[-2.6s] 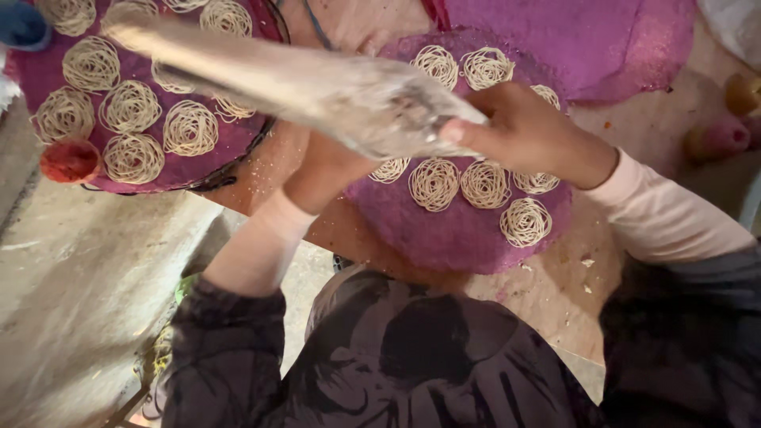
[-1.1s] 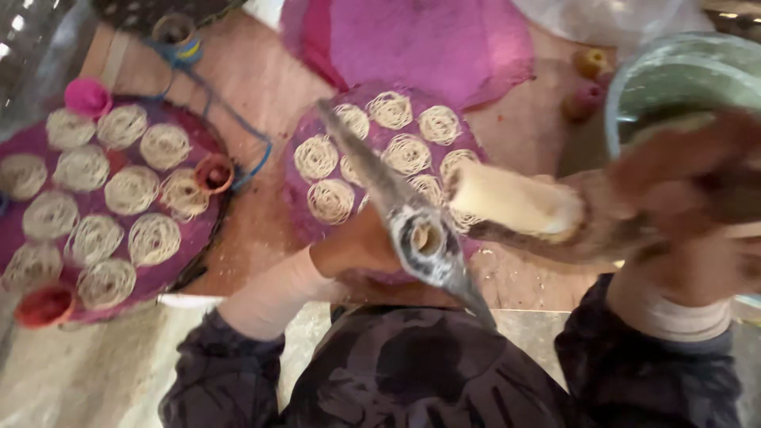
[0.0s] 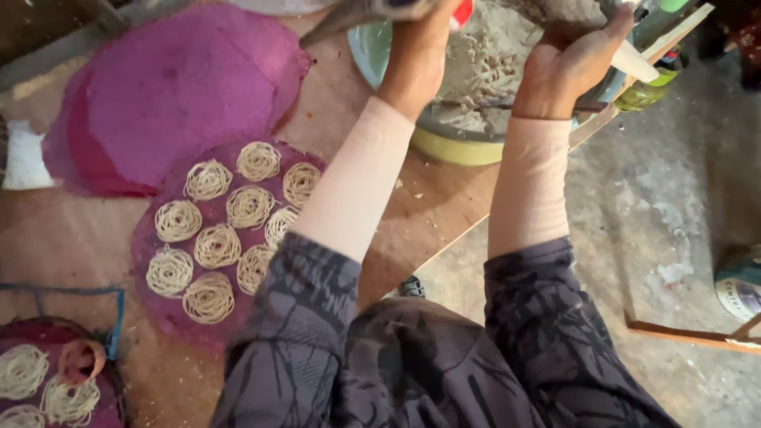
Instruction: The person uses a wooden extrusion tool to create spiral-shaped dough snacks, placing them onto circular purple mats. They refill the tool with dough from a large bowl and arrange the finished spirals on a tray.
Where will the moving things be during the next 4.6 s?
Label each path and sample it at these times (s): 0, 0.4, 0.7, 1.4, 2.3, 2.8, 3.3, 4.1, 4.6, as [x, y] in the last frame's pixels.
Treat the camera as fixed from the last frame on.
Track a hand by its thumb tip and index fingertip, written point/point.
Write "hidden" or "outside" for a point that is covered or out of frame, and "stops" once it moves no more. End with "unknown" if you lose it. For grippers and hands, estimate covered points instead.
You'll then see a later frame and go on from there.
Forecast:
wooden press plunger half: [589, 24] [331, 23] [117, 115] [167, 181] [129, 180] [117, 152] outside outside [208, 282]
wooden press barrel half: [369, 12] [197, 51] [181, 200] [234, 248] [203, 241] [186, 218] [111, 233] outside [39, 298]
thin dark spatula: [511, 105] [511, 105] [461, 102] outside [436, 65] [308, 195] [61, 299] [397, 88] [376, 182]
scoop of dough: hidden hidden hidden hidden [393, 78] [285, 181] [131, 216] outside [17, 275]
left hand: outside [280, 57]/[280, 20] [113, 155]/[92, 132] [149, 209]/[131, 200] [137, 185]/[108, 188] [187, 157]/[138, 158] [83, 192]/[63, 199] [83, 198]/[56, 193] [183, 229]/[153, 219]
right hand: [625, 9]/outside [468, 98]/[464, 61] [490, 117]/[497, 108] outside [440, 74]/[440, 66] [367, 193]/[355, 186] [259, 237]/[225, 217] [452, 99]/[457, 89] [243, 256]/[238, 250]

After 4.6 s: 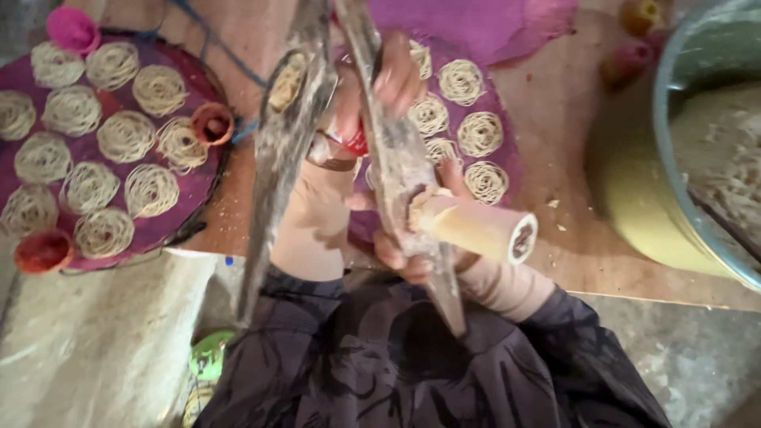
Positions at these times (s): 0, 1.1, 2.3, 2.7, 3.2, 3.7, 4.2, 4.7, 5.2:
wooden press plunger half: [404, 190] [496, 186] [353, 176] [344, 199] [309, 207] [306, 201] [331, 195] [350, 193] [343, 162]
wooden press barrel half: [288, 113] [394, 226] [334, 222] [332, 237] [294, 246] [253, 242] [311, 229] [266, 239] [296, 189]
left hand: [435, 131]/[417, 104] [440, 258]/[425, 220] [174, 270]/[177, 226] [192, 248]/[210, 251] [127, 256]/[162, 259] [123, 248]/[155, 249] [152, 234]/[177, 240] [330, 209]/[324, 183] [337, 208]/[334, 186]
right hand: [444, 186]/[431, 174] [464, 255]/[504, 170] [441, 135]/[457, 160] [429, 159]/[451, 182] [399, 173]/[441, 173] [393, 173]/[441, 162] [414, 172]/[453, 163] [434, 180]/[433, 169] [427, 157]/[428, 148]

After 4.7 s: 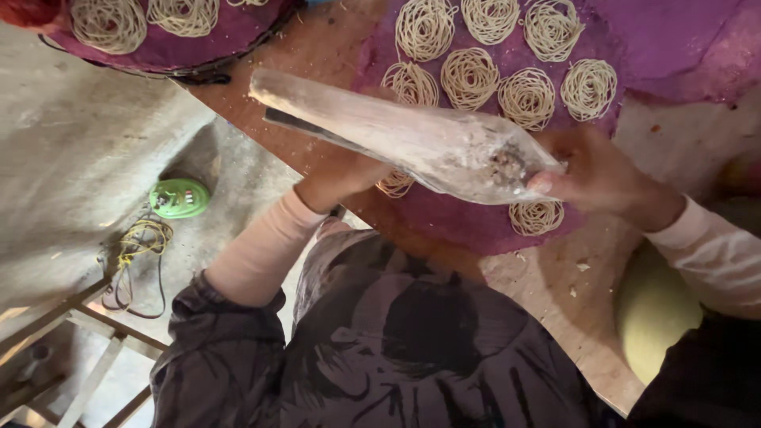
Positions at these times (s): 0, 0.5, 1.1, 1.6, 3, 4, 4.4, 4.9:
wooden press plunger half: [434, 140] [447, 102] [463, 116] [448, 148] [447, 146] [477, 124] [561, 85] [594, 121]
wooden press barrel half: [321, 133] [390, 99] [414, 145] [404, 163] [381, 157] [428, 110] [515, 94] [615, 102]
left hand: [411, 146]/[420, 115] [414, 148]/[417, 120] [181, 41]/[295, 14] [279, 67]/[302, 99] [271, 72]/[291, 97] [430, 168]/[447, 144] [384, 123]/[371, 100] [323, 105]/[314, 71]
right hand: [541, 187]/[527, 168] [547, 157]/[534, 143] [567, 160]/[536, 180] [537, 174]/[529, 182] [533, 164]/[555, 185] [571, 163]/[570, 165] [600, 152]/[604, 153] [670, 43]/[703, 48]

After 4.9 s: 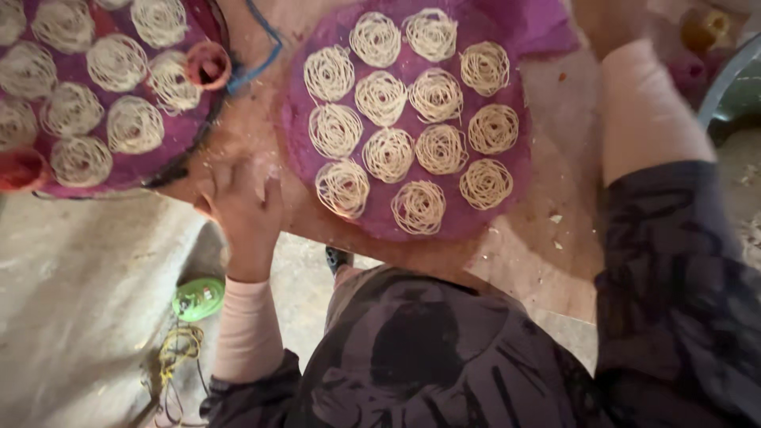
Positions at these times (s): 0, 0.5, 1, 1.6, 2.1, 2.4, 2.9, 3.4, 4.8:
wooden press plunger half: [509, 101] [553, 120] [553, 120] [553, 120] [553, 120] [553, 120] [553, 120] [553, 120] hidden
wooden press barrel half: [486, 97] [589, 67] [589, 67] [589, 67] hidden hidden hidden hidden hidden
purple mat with dough spirals: [407, 119] [407, 119] [400, 150] [443, 163] [261, 85] [81, 82] [86, 88] [95, 97] [146, 111]
brown plastic cup: hidden hidden hidden hidden hidden hidden outside outside [40, 48]
left hand: [273, 182]/[254, 158] [261, 175]/[259, 153] [256, 170]/[261, 159] [251, 177]/[247, 152] [83, 184]/[60, 140] outside outside outside outside
right hand: [549, 6]/outside [556, 105]/[552, 100] [532, 169]/[522, 164] [526, 169]/[505, 149] [428, 79]/[396, 63] [264, 31]/[237, 16] [239, 52]/[223, 37] [258, 67]/[247, 48] outside

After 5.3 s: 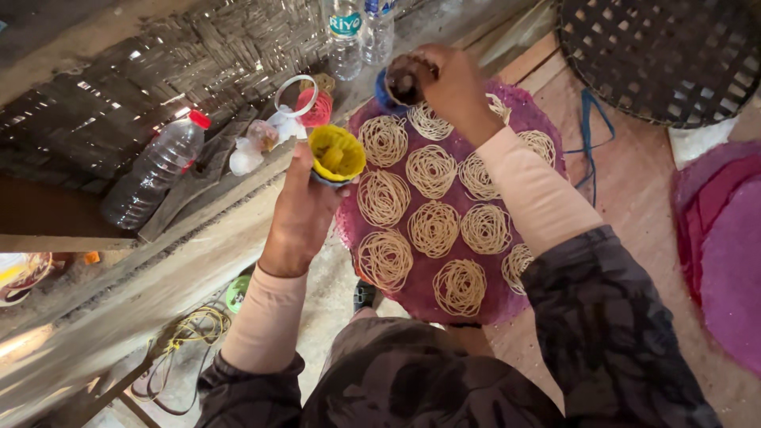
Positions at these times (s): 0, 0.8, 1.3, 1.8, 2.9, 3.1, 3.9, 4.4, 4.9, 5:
woven bamboo tray: [660, 50] [660, 50] hidden hidden hidden hidden [625, 111] [547, 316] [578, 320] [598, 337]
brown plastic cup: [408, 78] [539, 107] [494, 74] stops
bright blue plastic cup: [390, 90] [442, 111] [442, 111] [442, 111] [442, 111] [442, 111] [442, 111] hidden hidden hidden
yellow plastic cup: [337, 155] [365, 144] [521, 276] [519, 310] [560, 208] stops
dark blue plastic cup: [333, 178] [395, 171] [625, 316] [532, 292] [453, 271] [515, 205] stops
left hand: [296, 146]/[334, 136] [309, 133]/[349, 123] [452, 226]/[492, 228] [391, 227]/[433, 233] [280, 225]/[286, 258] [277, 235]/[277, 227] [279, 255]/[293, 255] [423, 254]/[442, 255] [419, 295]/[420, 279] [427, 301]/[427, 274]
right hand: [417, 69]/[413, 54] [564, 102]/[562, 90] [490, 241]/[479, 223] [517, 289]/[512, 275] [421, 242]/[419, 225] [524, 160]/[526, 148] outside/[760, 147] [657, 413]/[673, 387] [671, 311]/[682, 299] [659, 282]/[671, 266]

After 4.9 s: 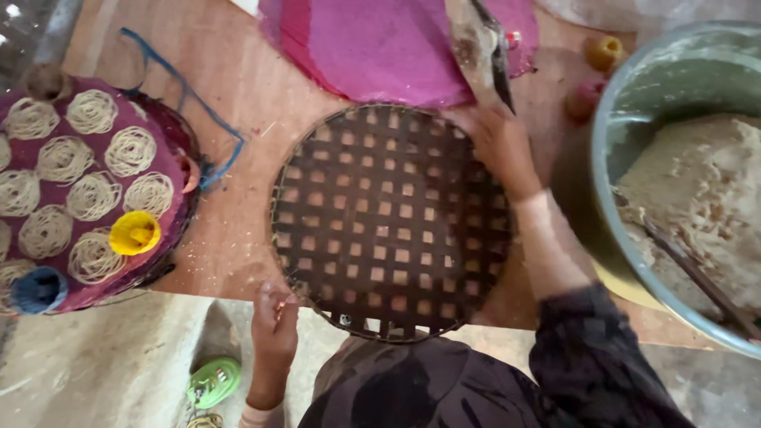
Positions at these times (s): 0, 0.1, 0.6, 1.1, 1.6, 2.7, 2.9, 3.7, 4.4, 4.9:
wooden press plunger half: [472, 45] [472, 45] [472, 45] [472, 45] [541, 56] [626, 184] [549, 215] [235, 318] [223, 293] [208, 322]
wooden press barrel half: [499, 50] [499, 50] [499, 50] [499, 50] [573, 54] [583, 217] [480, 289] [179, 390] [169, 362] [142, 399]
woven bamboo tray: [392, 222] [413, 224] stops
empty purple mat: [398, 42] [398, 42] [414, 46] [434, 195] [434, 229] stops
left hand: [293, 297]/[283, 282] [301, 296]/[284, 274] [344, 254]/[314, 219] [392, 280]/[399, 267] [383, 332]/[378, 279] [313, 228]/[266, 202] [290, 216]/[223, 171] [107, 376]/[170, 377] [131, 341]/[178, 349] [122, 358]/[170, 371]
right hand: [473, 128]/[474, 111] [451, 111]/[448, 92] [454, 86]/[439, 83] [573, 122]/[512, 109] [536, 99]/[570, 67] [588, 199]/[586, 160] [559, 241]/[537, 198] [357, 230]/[397, 217] [335, 207]/[377, 189] [323, 237]/[369, 217]

